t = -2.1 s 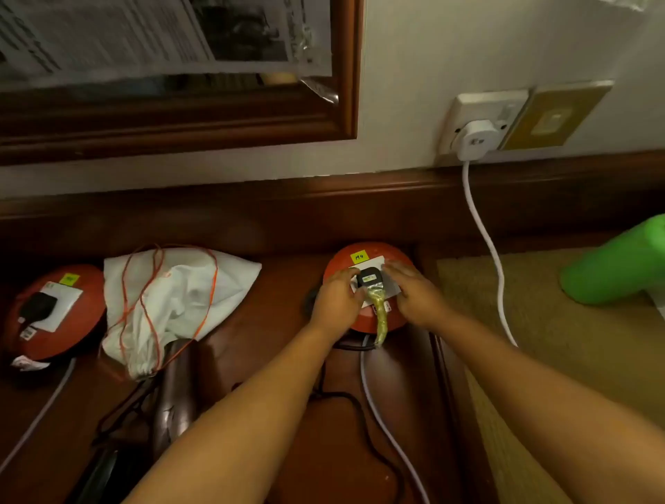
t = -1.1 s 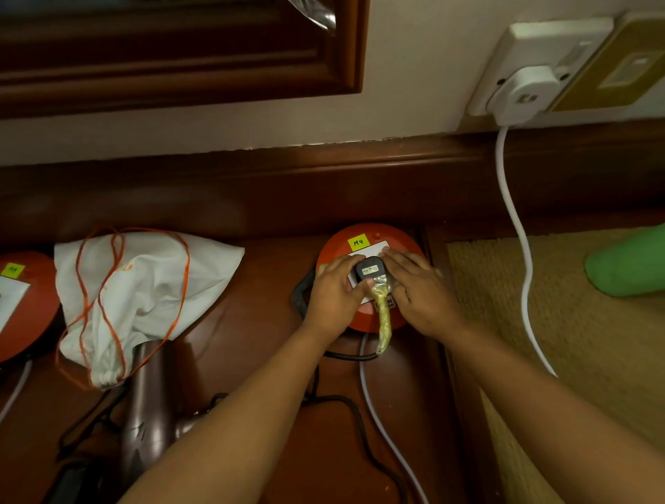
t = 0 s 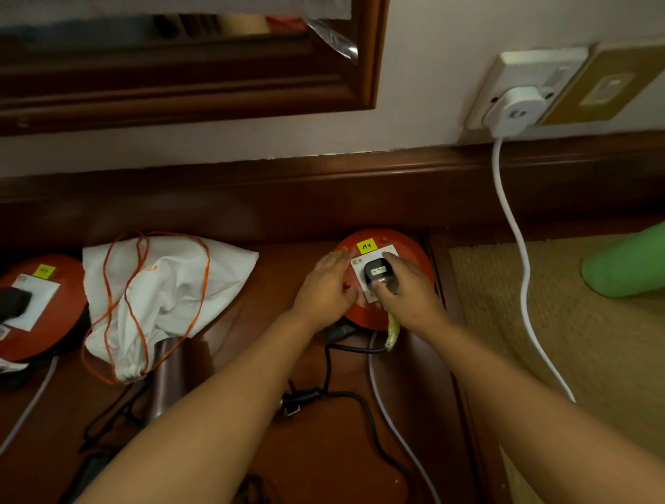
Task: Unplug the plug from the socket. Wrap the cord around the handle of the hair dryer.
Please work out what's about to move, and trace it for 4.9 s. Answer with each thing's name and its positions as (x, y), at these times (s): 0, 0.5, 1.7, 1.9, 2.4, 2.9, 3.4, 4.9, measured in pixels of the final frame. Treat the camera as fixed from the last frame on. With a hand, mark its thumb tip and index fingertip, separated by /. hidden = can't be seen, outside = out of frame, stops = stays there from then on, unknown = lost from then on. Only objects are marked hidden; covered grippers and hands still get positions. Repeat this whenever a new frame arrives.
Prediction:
metallic brown hair dryer: (166, 395) (166, 395) (166, 395) (166, 395) (166, 395) (166, 395) (173, 437) outside
black plug with yellow-taped cord: (378, 271) (377, 270) (403, 299) (416, 338) (408, 372) (387, 415) stops
left hand: (358, 285)/(351, 244) (363, 301)/(355, 252) (341, 300)/(337, 261) (305, 351)/(303, 321) (232, 425)/(227, 384) (180, 453)/(196, 391) (162, 439)/(174, 388) outside
right hand: (375, 281)/(385, 252) (369, 279)/(382, 259) (391, 303)/(403, 291) (400, 338)/(416, 331) (414, 363)/(413, 366) (233, 469)/(238, 444) (222, 408)/(229, 411) outside

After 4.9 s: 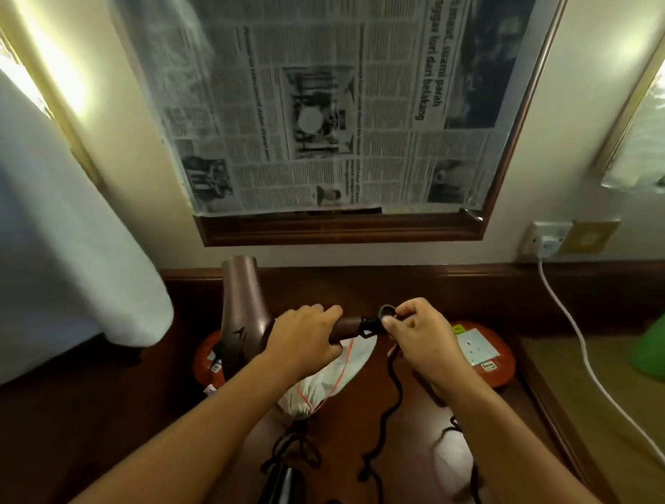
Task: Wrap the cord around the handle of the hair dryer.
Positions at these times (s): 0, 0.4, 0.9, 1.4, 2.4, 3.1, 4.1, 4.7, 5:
metallic brown hair dryer: (253, 330) (222, 322) (207, 317) (214, 306) (209, 302) (206, 297) (195, 292) (198, 275) (208, 265)
left hand: (342, 334)/(342, 311) (319, 325)/(318, 298) (314, 320)/(303, 301) (320, 321)/(312, 303) (336, 326)/(309, 308) (333, 292)/(300, 286) (329, 308)/(296, 301) (333, 305)/(308, 286) (340, 312)/(319, 286)
right hand: (386, 313)/(391, 315) (380, 320)/(370, 320) (358, 316)/(341, 331) (379, 318)/(375, 338) (358, 281)/(364, 284) (367, 288)/(362, 294) (357, 307)/(350, 332) (366, 270)/(364, 272) (360, 270)/(361, 273)

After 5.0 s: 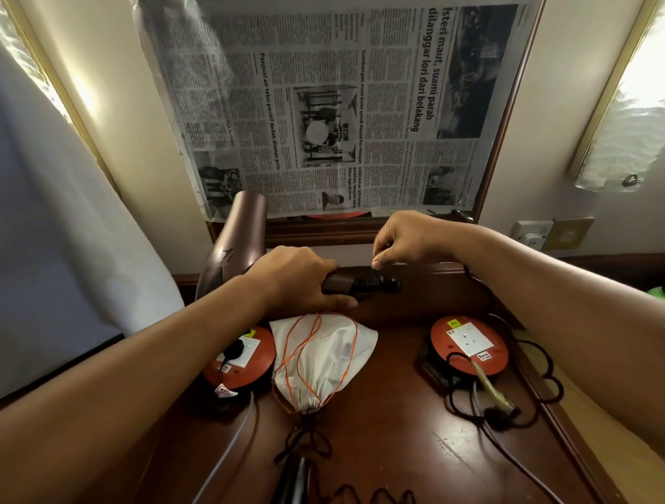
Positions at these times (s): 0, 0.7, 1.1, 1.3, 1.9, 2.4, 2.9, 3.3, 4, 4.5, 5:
metallic brown hair dryer: (235, 262) (233, 286) (227, 292) (221, 288) (209, 276) (217, 274) (219, 282) (222, 284) (217, 278) (213, 277) (222, 280)
left hand: (355, 300)/(333, 279) (351, 292)/(320, 283) (349, 294)/(317, 289) (345, 296)/(313, 291) (338, 298)/(308, 287) (348, 304)/(324, 281) (346, 289)/(314, 281) (349, 279)/(314, 279) (346, 287)/(315, 281) (342, 298)/(316, 287) (352, 313)/(327, 292)
right hand: (369, 264)/(370, 266) (380, 281)/(368, 278) (372, 310)/(361, 329) (372, 312)/(362, 330) (367, 282)/(370, 298) (359, 271)/(360, 275) (361, 267)/(361, 276) (366, 296)/(358, 306) (361, 300)/(362, 327) (371, 280)/(368, 296) (355, 275)/(357, 279)

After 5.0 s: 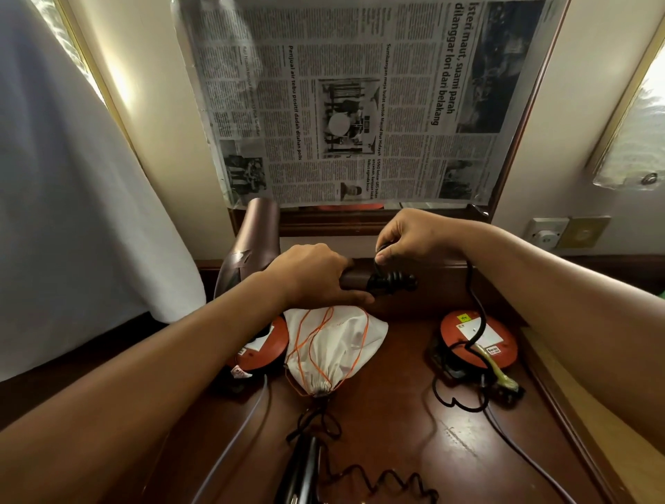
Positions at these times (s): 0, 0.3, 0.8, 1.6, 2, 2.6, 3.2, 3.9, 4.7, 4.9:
metallic brown hair dryer: (249, 260) (249, 267) (246, 266) (247, 264) (249, 262) (249, 264) (254, 277) (253, 279) (259, 274) (258, 271)
left hand: (371, 295)/(346, 276) (370, 291)/(340, 281) (369, 272)/(336, 265) (375, 272)/(336, 270) (378, 279)/(341, 276) (377, 299)/(348, 285) (367, 306)/(351, 292) (360, 295)/(344, 283) (371, 286)/(351, 280) (372, 286)/(351, 280)
right hand: (374, 261)/(376, 264) (372, 254)/(372, 257) (389, 276)/(375, 266) (387, 305)/(369, 325) (392, 305)/(385, 318) (385, 272)/(391, 279) (378, 264)/(382, 262) (392, 293)/(375, 287) (389, 304)/(382, 331) (393, 308)/(391, 336)

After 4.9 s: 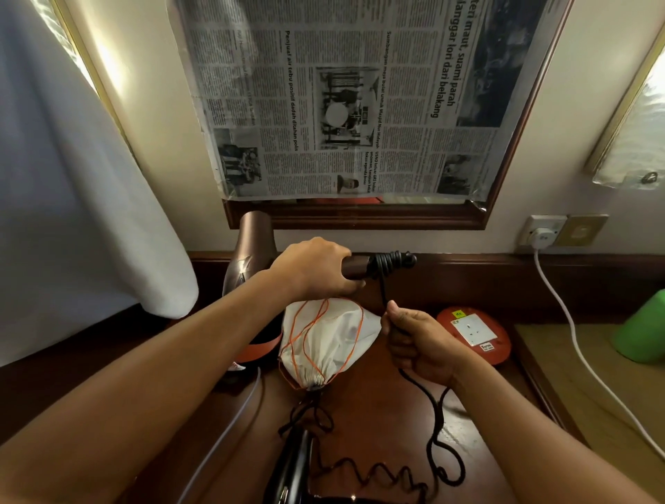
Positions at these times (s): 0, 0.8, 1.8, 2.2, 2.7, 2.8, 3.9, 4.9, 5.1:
metallic brown hair dryer: (250, 264) (249, 250) (250, 254) (253, 253) (251, 249) (250, 251) (259, 255) (268, 296) (272, 298)
left hand: (366, 281)/(345, 274) (364, 279)/(348, 269) (361, 270)/(344, 265) (363, 264)/(347, 257) (365, 263)/(346, 260) (365, 261)/(347, 256) (380, 292)/(362, 278) (368, 317)/(355, 309) (371, 317)/(358, 309)
right hand: (387, 303)/(384, 332) (398, 274)/(389, 279) (385, 264)/(372, 263) (380, 277)/(374, 302) (390, 299)/(382, 336) (390, 305)/(381, 330) (401, 279)/(390, 281) (386, 300)/(381, 310) (393, 313)/(383, 312)

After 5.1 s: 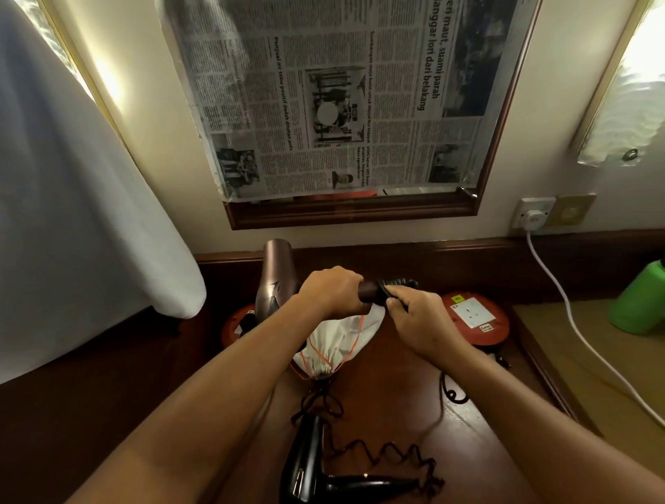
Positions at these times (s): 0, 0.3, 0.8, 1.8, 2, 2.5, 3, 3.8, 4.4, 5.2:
metallic brown hair dryer: (277, 291) (287, 292) (307, 286) (328, 262) (326, 259) (352, 277) (338, 303) (340, 308) (345, 307) (341, 299)
left hand: (371, 303)/(359, 296) (384, 300)/(371, 292) (411, 297)/(392, 282) (412, 290)/(404, 274) (407, 286)/(400, 273) (341, 258)/(314, 253) (345, 294)/(316, 277) (344, 304)/(314, 279) (350, 302)/(317, 275) (343, 294)/(308, 272)
right hand: (391, 297)/(382, 297) (399, 301)/(399, 308) (426, 300)/(412, 319) (427, 275)/(418, 269) (416, 280)/(415, 268) (425, 286)/(421, 272) (412, 319)/(400, 282) (427, 282)/(432, 286) (424, 283)/(426, 291) (437, 311)/(436, 321)

